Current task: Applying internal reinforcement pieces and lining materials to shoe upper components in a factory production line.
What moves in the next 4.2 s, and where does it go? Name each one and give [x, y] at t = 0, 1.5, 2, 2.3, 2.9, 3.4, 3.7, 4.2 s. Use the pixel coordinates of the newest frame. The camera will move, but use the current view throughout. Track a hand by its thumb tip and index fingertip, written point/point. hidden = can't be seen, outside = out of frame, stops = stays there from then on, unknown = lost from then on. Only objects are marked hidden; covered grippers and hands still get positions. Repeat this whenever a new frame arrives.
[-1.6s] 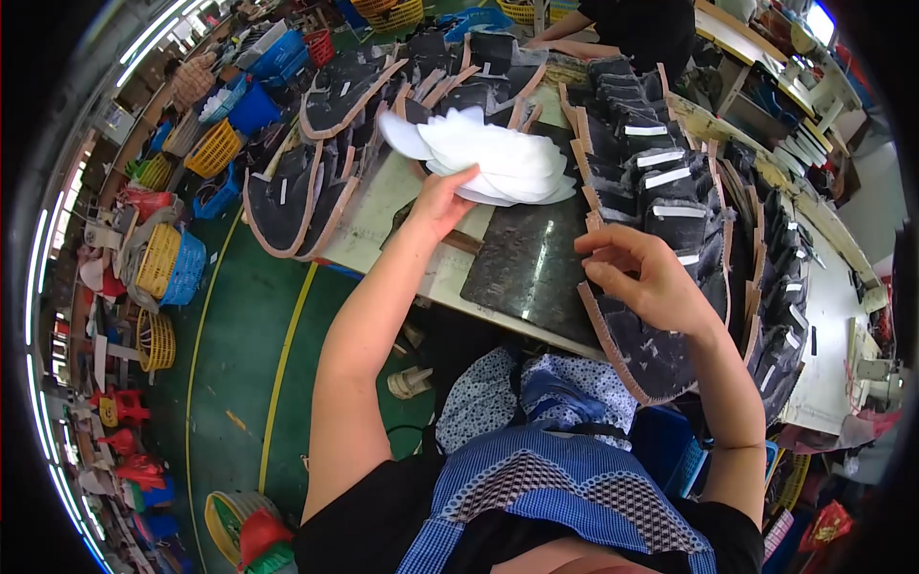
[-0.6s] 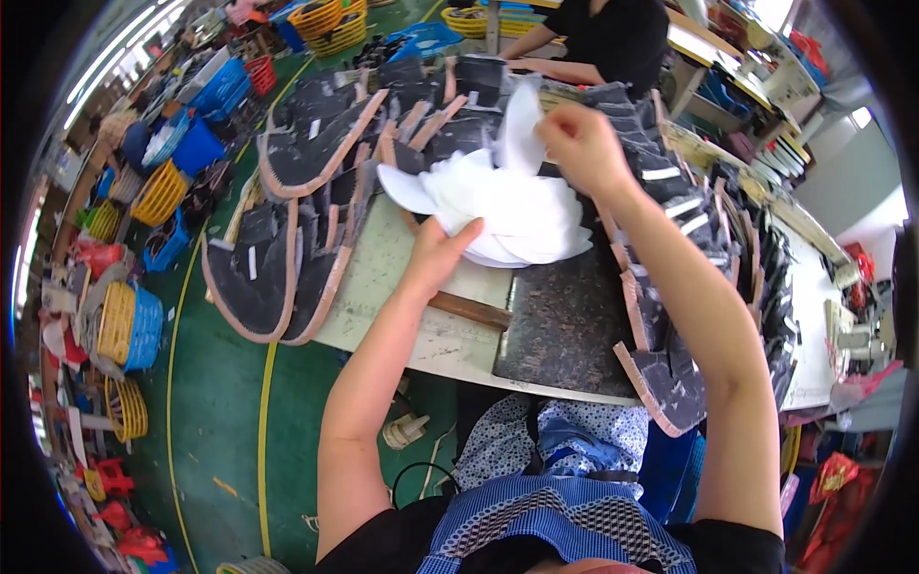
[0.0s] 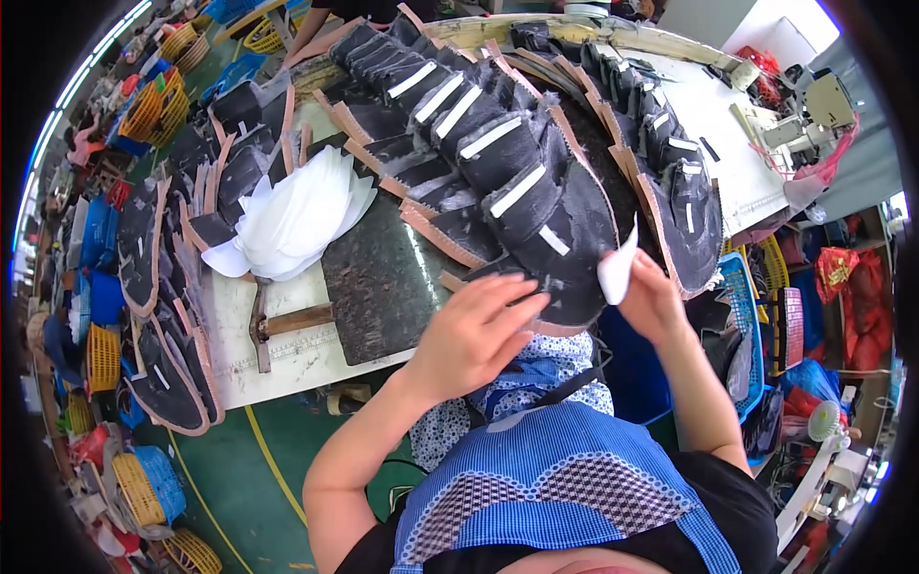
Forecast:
white crescent toe reinforcement: [619, 268] [551, 270] [558, 277] [570, 317] [555, 443] [443, 354] [447, 347] hidden
black shoe upper with gray lining: [546, 244] [546, 244] [522, 227] [565, 264] [495, 317] [384, 291] [400, 325] [421, 331]
left hand: [508, 321]/[512, 291] [526, 284]/[510, 281] [480, 206]/[452, 177] [533, 224]/[502, 197] [477, 315]/[449, 227] [354, 280]/[330, 253] [356, 310]/[356, 282] [339, 295]/[354, 283]
right hand: [640, 253]/[622, 240] [583, 265]/[598, 262] [537, 173]/[542, 163] [602, 213]/[594, 209] [524, 251]/[497, 231] [381, 244]/[388, 227] [426, 261]/[403, 255] [449, 238]/[438, 238]

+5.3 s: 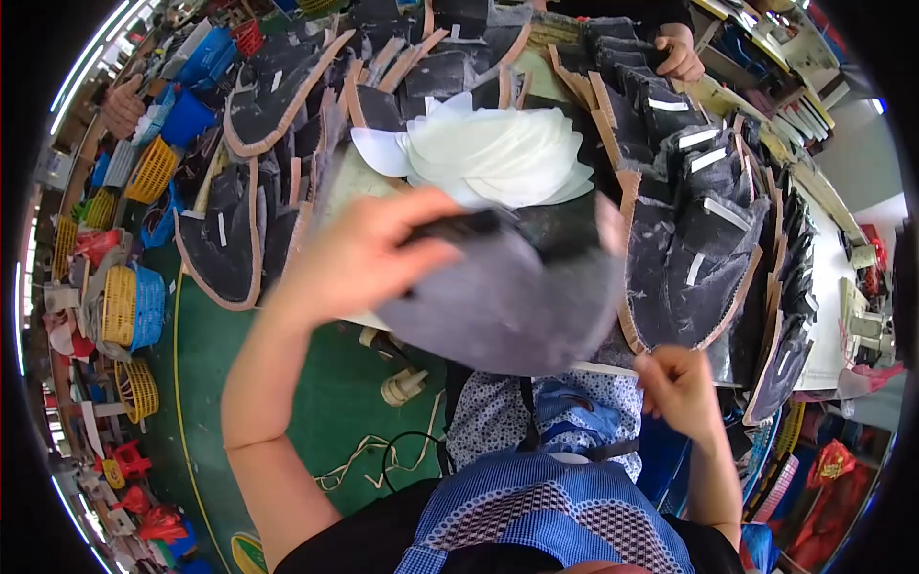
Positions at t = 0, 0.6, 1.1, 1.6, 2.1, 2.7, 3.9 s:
white crescent toe reinforcement: hidden hidden hidden [519, 26] [688, 83] [675, 330] [700, 370]
black shoe upper with gray lining: [503, 294] [336, 255] [342, 255] [343, 242] stops
black shoe upper with gray lining: [694, 268] [694, 268] [694, 268] [694, 268] [694, 268] [694, 268] [723, 331]
left hand: [452, 261]/[451, 228] [417, 233]/[404, 194] [418, 209]/[398, 199] [501, 174]/[491, 128] [463, 144]/[419, 115] [646, 327]/[628, 318] [722, 280]/[712, 227]
right hand: [630, 357]/[642, 381] [452, 171]/[463, 145] [411, 184]/[414, 176] [567, 39]/[566, 35] [726, 117]/[710, 112] [694, 356]/[691, 363] [760, 305]/[753, 292]

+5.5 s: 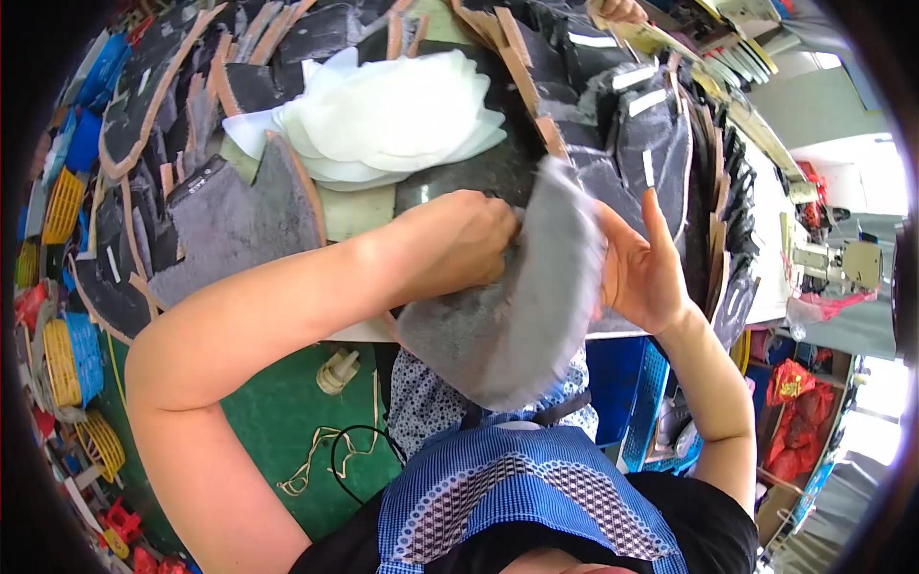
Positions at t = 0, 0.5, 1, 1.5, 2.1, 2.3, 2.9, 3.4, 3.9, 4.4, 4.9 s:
white crescent toe reinforcement: hidden hidden hidden hidden hidden hidden [612, 327] [632, 221] [647, 226] [645, 311] [633, 498]
black shoe upper with gray lining: [510, 301] [498, 303] [486, 308] [479, 288] [232, 245] [229, 254] stops
black shoe upper with gray lining: [649, 161] [649, 161] [649, 161] [649, 161] [649, 161] [649, 161] [649, 161] [649, 161] [649, 161] [659, 257] [680, 334]
left hand: [467, 254]/[469, 243] [431, 207]/[449, 208] [445, 229]/[459, 210] [478, 390]/[526, 360] [274, 344]/[270, 299] [309, 324]/[292, 266] [614, 313]/[600, 304] [628, 224]/[606, 213] [612, 183]/[620, 159] [633, 180]/[611, 141] [656, 369]/[665, 238]
right hand: [648, 198]/[566, 203] [563, 323]/[550, 321] [549, 335]/[546, 339] [546, 304]/[587, 312] [377, 134]/[378, 106] [364, 115]/[369, 97] [644, 320]/[630, 313] [644, 215]/[654, 220] [681, 183]/[674, 168] [696, 201]/[678, 208] [693, 318]/[683, 277]

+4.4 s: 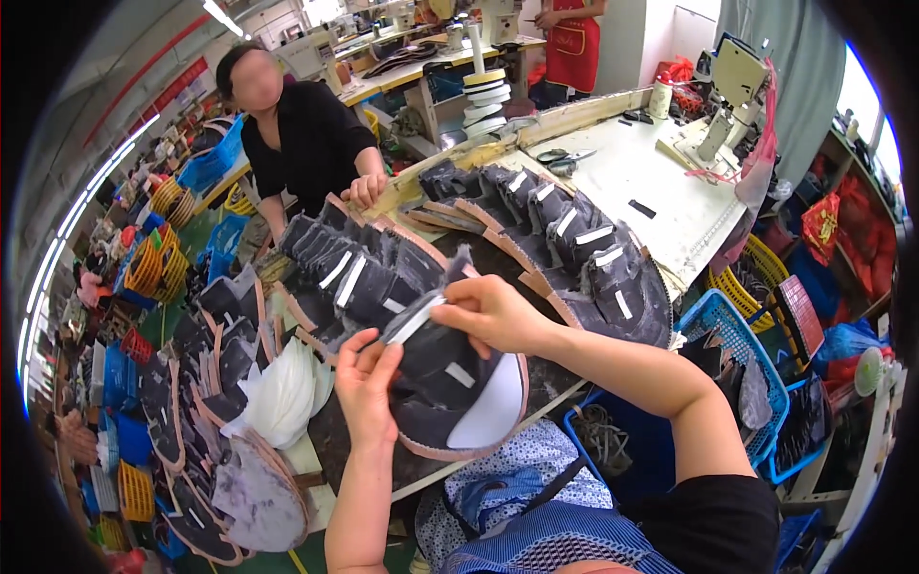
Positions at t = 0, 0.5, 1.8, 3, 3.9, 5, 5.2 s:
white crescent toe reinforcement: [492, 409] [514, 566] hidden hidden hidden hidden hidden
black shoe upper with gray lining: [452, 373] [399, 443] [394, 464] [401, 453] [379, 454] [382, 457] [374, 464]
left hand: [394, 346]/[372, 332] [385, 475]/[354, 400] [331, 438]/[342, 432] [433, 521]/[436, 474] [426, 500]/[404, 479] [416, 496]/[408, 473] [336, 442]/[320, 437]
right hand: [437, 316]/[445, 326] [421, 424]/[383, 410] [425, 414]/[434, 424] [437, 433]/[472, 417] [445, 392]/[441, 393] [411, 400]/[414, 389] [375, 399]/[367, 378]

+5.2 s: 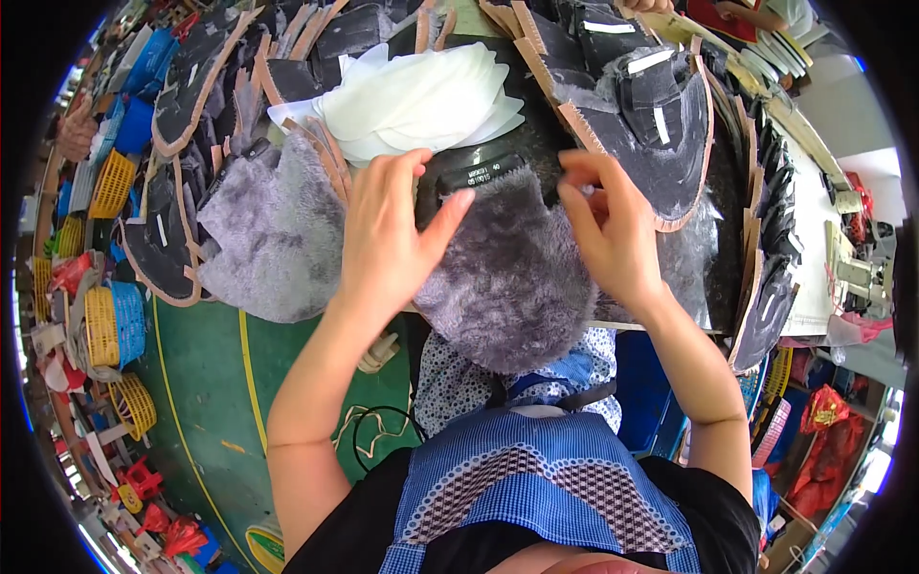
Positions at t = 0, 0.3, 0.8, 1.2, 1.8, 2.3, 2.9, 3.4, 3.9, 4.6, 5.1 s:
white crescent toe reinforcement: hidden hidden hidden hidden [360, 80] [603, 190] [606, 259] [681, 170] [658, 184] [688, 214] [635, 358]
black shoe upper with gray lining: [505, 270] [501, 270] [262, 230] stops
black shoe upper with gray lining: [653, 132] [653, 132] [653, 132] [653, 132] [653, 132] [653, 132] [653, 132] [653, 132] [653, 132] [665, 169] [628, 259]
left hand: [472, 209]/[447, 188] [465, 194]/[449, 191] [181, 184]/[169, 175] [324, 128]/[312, 109] [376, 151]/[359, 118] [543, 236]/[565, 209] [576, 270]/[588, 205] [666, 187]/[645, 188] [632, 194]/[619, 181] [643, 129]/[602, 86] [622, 171]/[571, 109]
right hand: [565, 193]/[575, 163] [521, 173]/[513, 170] [525, 144]/[506, 133] [381, 126]/[378, 98] [381, 64]/[389, 59] [629, 256]/[626, 230] [633, 283]/[657, 241] [707, 192]/[704, 191] [679, 191]/[685, 188] [707, 131]/[704, 137] [692, 171]/[672, 169]

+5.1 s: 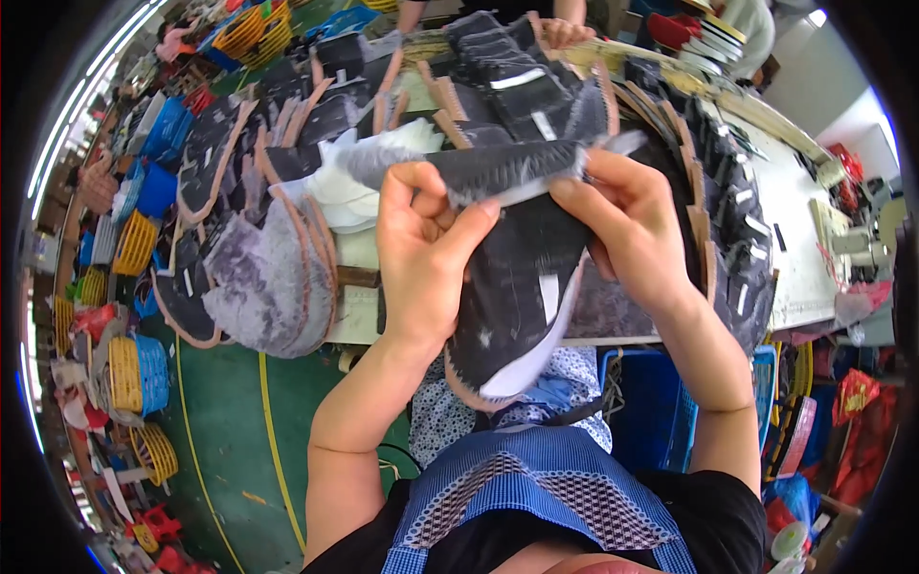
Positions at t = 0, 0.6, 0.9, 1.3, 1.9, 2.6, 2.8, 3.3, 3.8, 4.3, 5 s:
white crescent toe reinforcement: [534, 356] [504, 334] hidden hidden hidden hidden hidden hidden hidden hidden hidden
black shoe upper with gray lining: [520, 273] [460, 259] [480, 303] [479, 306] [480, 296] [256, 267] [264, 274] [255, 281] stops
left hand: [486, 201]/[442, 165] [427, 254]/[418, 225] [416, 268]/[429, 248] [407, 237]/[423, 238] [484, 396]/[500, 311] [276, 342]/[273, 318] [294, 333]/[285, 296] [373, 240]/[345, 212] [375, 240]/[348, 209] [373, 231]/[347, 197] [405, 204]/[431, 191]
right hand: [554, 182]/[542, 187] [466, 216]/[472, 198] [493, 237]/[473, 228] [546, 270]/[543, 281] [539, 294]/[562, 288] [377, 174]/[385, 165] [362, 179]/[364, 163] [377, 177]/[379, 171] [374, 182]/[372, 177] [366, 151]/[363, 140] [510, 229]/[495, 202]

